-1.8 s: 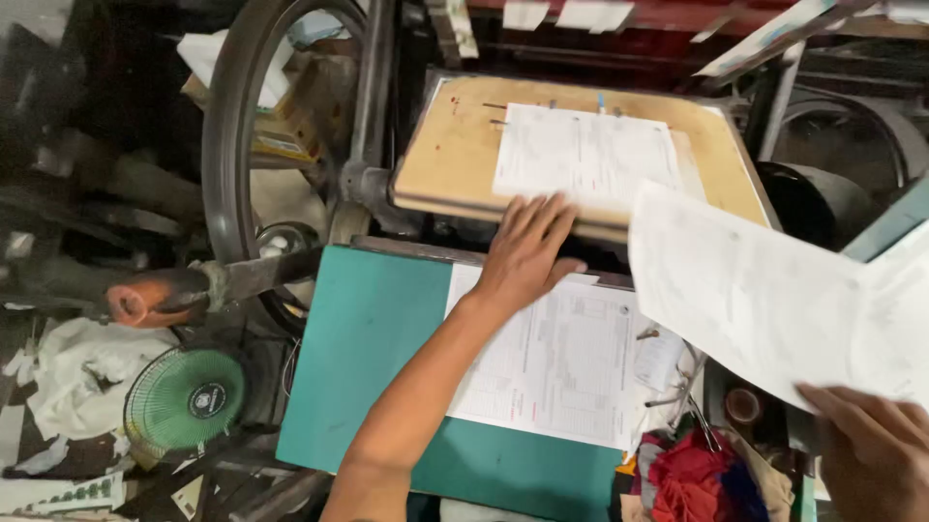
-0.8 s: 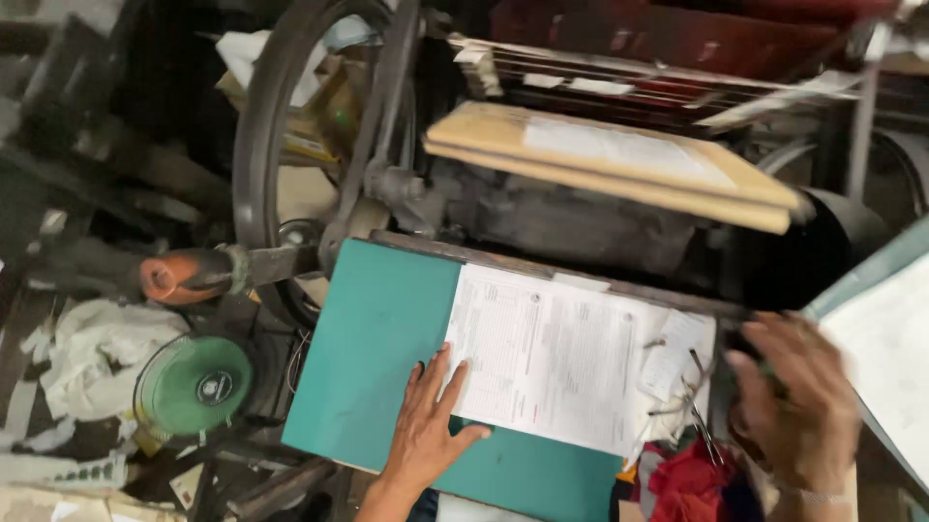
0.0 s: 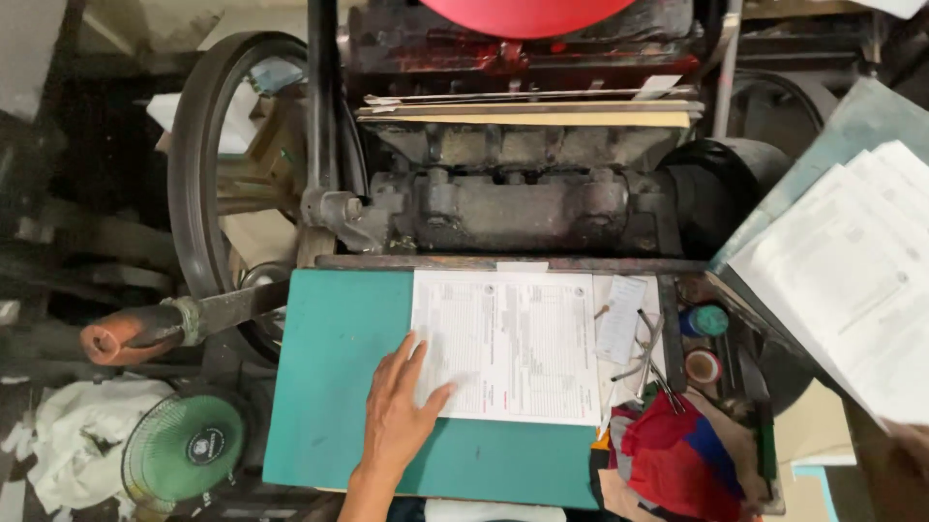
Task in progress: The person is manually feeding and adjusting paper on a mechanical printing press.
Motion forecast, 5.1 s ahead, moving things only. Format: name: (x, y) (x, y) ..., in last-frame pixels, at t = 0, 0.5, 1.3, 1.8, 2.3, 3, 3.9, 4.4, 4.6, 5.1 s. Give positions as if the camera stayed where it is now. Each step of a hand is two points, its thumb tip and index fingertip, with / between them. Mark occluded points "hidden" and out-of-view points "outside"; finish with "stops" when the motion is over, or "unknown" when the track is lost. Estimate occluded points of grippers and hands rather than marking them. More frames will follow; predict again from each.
printed white form: (507, 141) (510, 147) (484, 347) (507, 339) (507, 339) hidden hidden hidden hidden hidden
printed white form: (849, 297) (588, 206) (514, 143) hidden hidden (486, 309) (510, 339) (510, 339) (510, 339) hidden
printed white form: hidden hidden (772, 276) (882, 303) (801, 302) (513, 153) (511, 144) (508, 135) (508, 135) (469, 278)
printed white form: hidden hidden hidden hidden hidden hidden (866, 294) (759, 263) (726, 253) (543, 158)
left hand: (452, 392)/(416, 344) (516, 238)/(491, 189) (447, 433)/(420, 360) (452, 417)/(421, 354) (495, 316)/(480, 277) (427, 365)/(438, 345) (459, 417)/(423, 358) (474, 323)/(472, 303) (522, 245)/(511, 208) (433, 343)/(447, 325)
right hand: (843, 449)/(870, 406) (676, 270)/(665, 272) (606, 294)/(603, 266) (880, 413)/(887, 410) (847, 455)/(851, 403) (587, 182)/(578, 183) (883, 416)/(888, 412) unknown

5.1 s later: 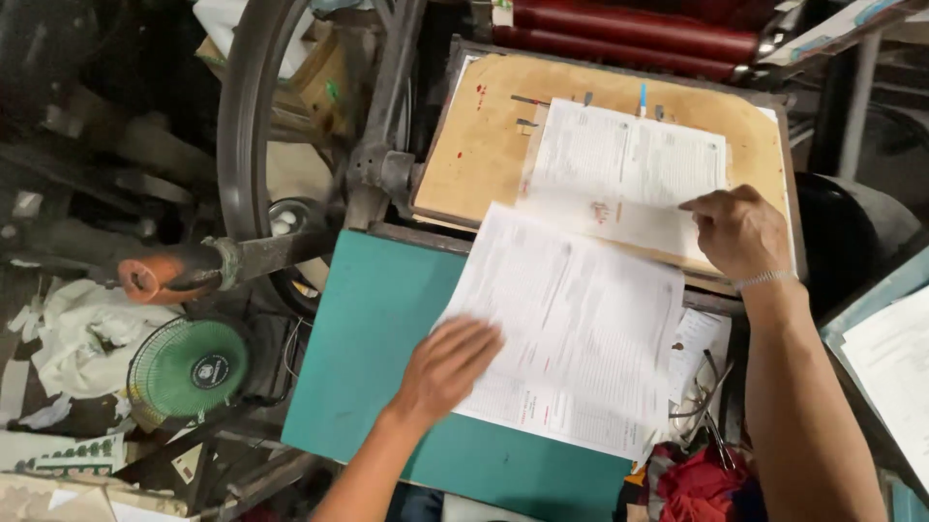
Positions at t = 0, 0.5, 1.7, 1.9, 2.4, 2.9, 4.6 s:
printed white form: (563, 319) (554, 373) (559, 362) (559, 362) hidden hidden hidden
printed white form: (630, 162) hidden (620, 165) (593, 232) (545, 361) (550, 362) hidden
printed white form: hidden outside (785, 285) (670, 213) (614, 161) hidden (553, 365)
printed white form: hidden hidden hidden hidden hidden outside (651, 173)
left hand: (478, 351)/(498, 336) (482, 441)/(461, 367) (603, 255)/(587, 192) (544, 263)/(552, 235) (477, 432)/(467, 374) (480, 431)/(464, 367) (487, 442)/(465, 362)
right hand: (703, 216)/(688, 212) (774, 399)/(799, 377) (848, 389)/(835, 380) (751, 278)/(728, 273) (658, 249)/(652, 217) outside (670, 298)/(674, 264)

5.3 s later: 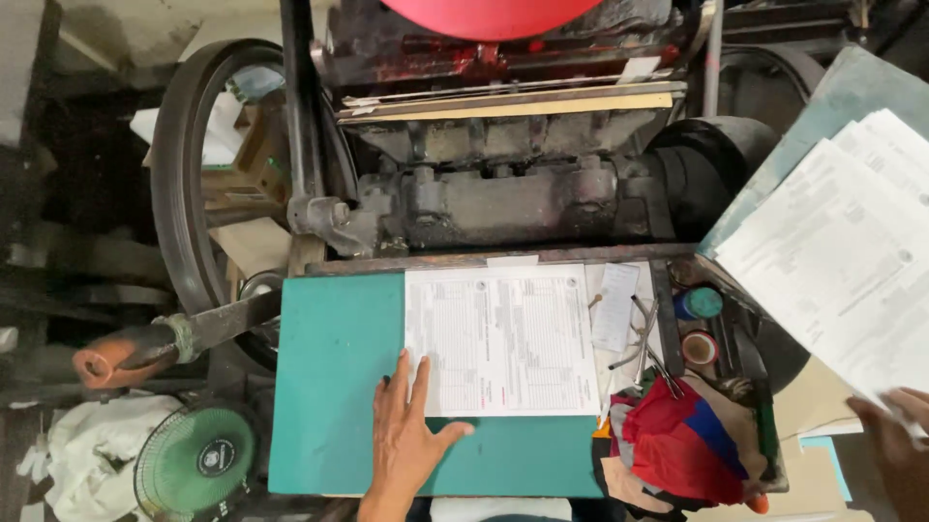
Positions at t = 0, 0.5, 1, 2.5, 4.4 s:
printed white form: (461, 142) (461, 142) (450, 297) (498, 337) hidden
printed white form: hidden hidden hidden (771, 237) (506, 337)
left hand: (467, 424)/(420, 356) (514, 243)/(484, 193) (420, 367)/(428, 348) (507, 245)/(478, 197) (490, 309)/(466, 263)

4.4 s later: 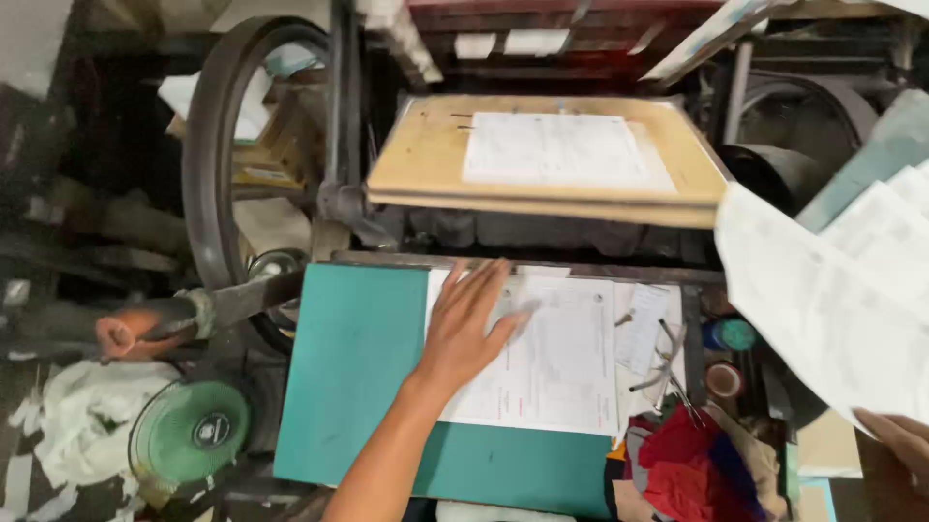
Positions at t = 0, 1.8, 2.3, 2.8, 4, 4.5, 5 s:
printed white form: (827, 312) hidden (548, 145) (521, 352) (523, 345) (523, 345) hidden
printed white form: hidden hidden (648, 209) (536, 152) (571, 124) (541, 222) (507, 350)
printed white form: hidden hidden hidden hidden hidden (586, 170) (541, 152)
left hand: (519, 315)/(501, 265) (480, 390)/(452, 337) (537, 236)/(514, 188) (439, 402)/(447, 379) (506, 336)/(491, 295) (493, 254)/(499, 225) (467, 425)/(435, 366)

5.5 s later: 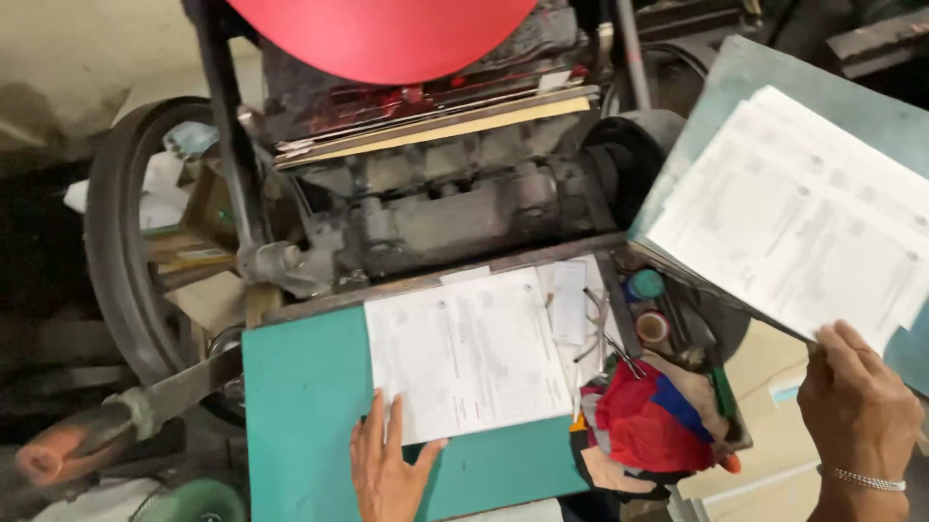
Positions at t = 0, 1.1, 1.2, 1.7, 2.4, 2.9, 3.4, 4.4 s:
printed white form: hidden (456, 266) (443, 299) (461, 358) (473, 348) (473, 348) hidden hidden
printed white form: (784, 246) (475, 173) (460, 168) hidden hidden (437, 180) (448, 354) (469, 350)
printed white form: hidden hidden hidden hidden (778, 255) (560, 190) (441, 169) hidden
left hand: (444, 445)/(395, 396) (403, 310)/(408, 289) (389, 368)/(395, 345) (436, 451)/(385, 392) (441, 411)/(394, 360) (459, 250)/(424, 211) (402, 429)/(400, 400) (436, 397)/(402, 351)
right hand: (801, 353)/(829, 357) (544, 189)/(527, 196) (526, 182)/(512, 184) (599, 281)/(604, 256) (796, 392)/(808, 337) (629, 232)/(614, 234) (499, 190)/(488, 179) (796, 376)/(814, 340)

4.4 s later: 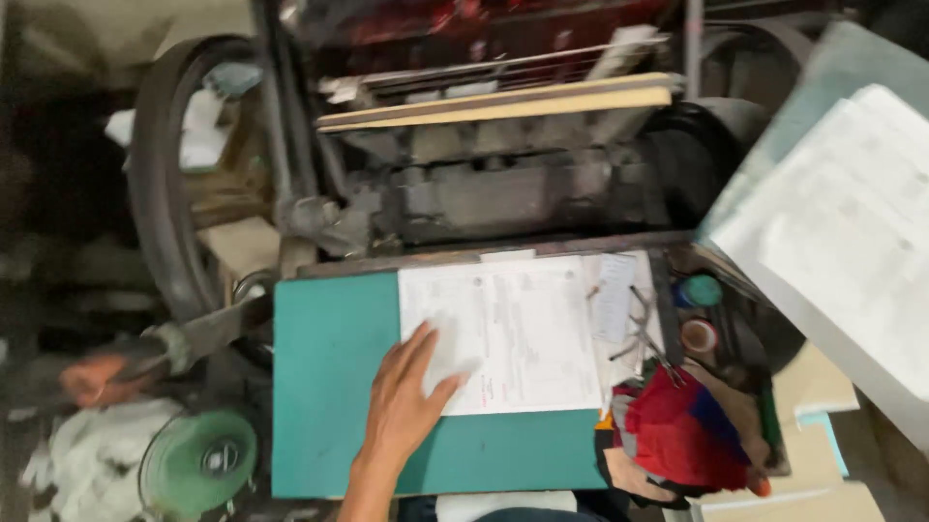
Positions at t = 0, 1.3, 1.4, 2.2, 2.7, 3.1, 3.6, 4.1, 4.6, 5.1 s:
printed white form: (849, 268) hidden hidden (491, 150) (466, 263) (468, 352) (481, 349) (481, 349) (481, 349) hidden
printed white form: hidden (808, 252) (808, 252) (708, 242) (491, 145) (480, 135) (480, 135) (480, 135) (451, 257) (496, 342)
printed white form: hidden hidden hidden hidden hidden hidden hidden (720, 249) (480, 145) (506, 115)
left hand: (459, 380)/(429, 329) (458, 433)/(415, 367) (459, 425)/(422, 369) (491, 271)/(468, 229) (418, 327)/(429, 307) (447, 436)/(401, 377) (457, 422)/(416, 369) (486, 273)/(466, 236) (412, 322)/(422, 302) (452, 425)/(421, 374)
right hand: (846, 405)/(874, 370) (658, 286)/(670, 259) (748, 327)/(779, 295) (782, 349)/(783, 324) (573, 166)/(564, 169) (594, 232)/(591, 198) unknown

